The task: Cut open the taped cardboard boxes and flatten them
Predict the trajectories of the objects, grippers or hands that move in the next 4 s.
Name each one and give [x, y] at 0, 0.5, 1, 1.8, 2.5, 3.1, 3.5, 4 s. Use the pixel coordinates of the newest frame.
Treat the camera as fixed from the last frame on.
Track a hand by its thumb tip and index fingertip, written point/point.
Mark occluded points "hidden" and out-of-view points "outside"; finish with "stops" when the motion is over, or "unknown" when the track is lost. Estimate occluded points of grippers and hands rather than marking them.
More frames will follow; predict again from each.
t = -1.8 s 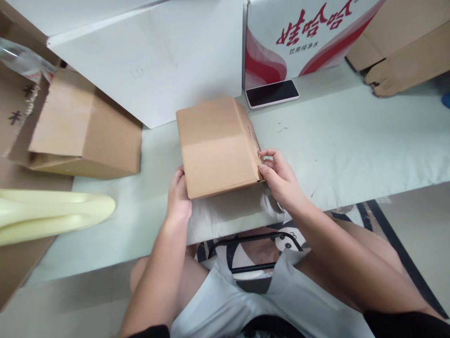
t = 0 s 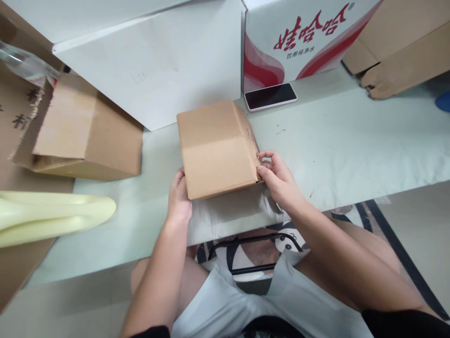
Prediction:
small brown cardboard box with handwriting on its flap: [217, 150] [217, 150] [217, 151] [217, 150] [218, 151] [218, 151] [225, 150] [232, 155]
right hand: [258, 168]/[257, 159] [257, 168]/[257, 159] [258, 168]/[258, 159] [257, 168]/[257, 159] [257, 168]/[257, 160] [257, 168]/[257, 160] [268, 165]/[269, 165] [277, 178]/[279, 178]

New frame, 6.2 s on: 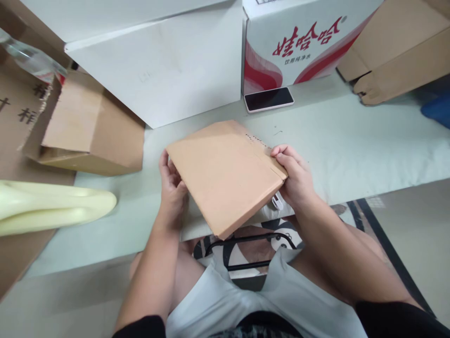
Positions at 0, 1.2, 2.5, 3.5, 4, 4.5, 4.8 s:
small brown cardboard box with handwriting on its flap: [226, 177] [227, 175] [224, 170] [230, 168] [233, 164] [228, 159] [231, 158]

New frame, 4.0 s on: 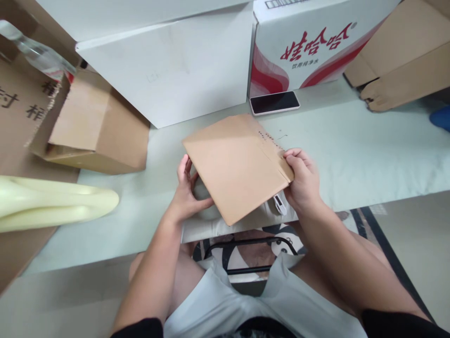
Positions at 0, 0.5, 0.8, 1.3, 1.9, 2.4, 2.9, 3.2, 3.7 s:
left hand: [216, 206]/[185, 156] [209, 193]/[190, 157] [217, 188]/[217, 184] [213, 189]/[204, 178] [211, 181]/[210, 176] [208, 180]/[204, 179] [207, 178]/[203, 175] stops
right hand: [285, 156]/[287, 159] [278, 159]/[279, 161] [281, 158]/[282, 160] [281, 160]/[282, 162] [282, 160]/[283, 162] [282, 162]/[283, 163] [279, 164]/[279, 166] stops

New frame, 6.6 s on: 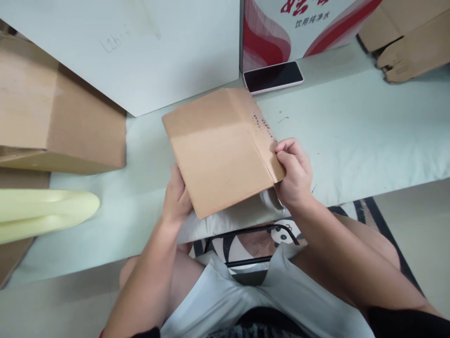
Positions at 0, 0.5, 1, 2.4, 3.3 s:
small brown cardboard box with handwriting on its flap: [221, 151] [221, 151] [222, 153] [223, 150] [238, 131]
right hand: [276, 155]/[276, 156] [276, 155]/[277, 156] [276, 156]/[276, 157] [277, 152]/[276, 153] [293, 141]/[290, 143]

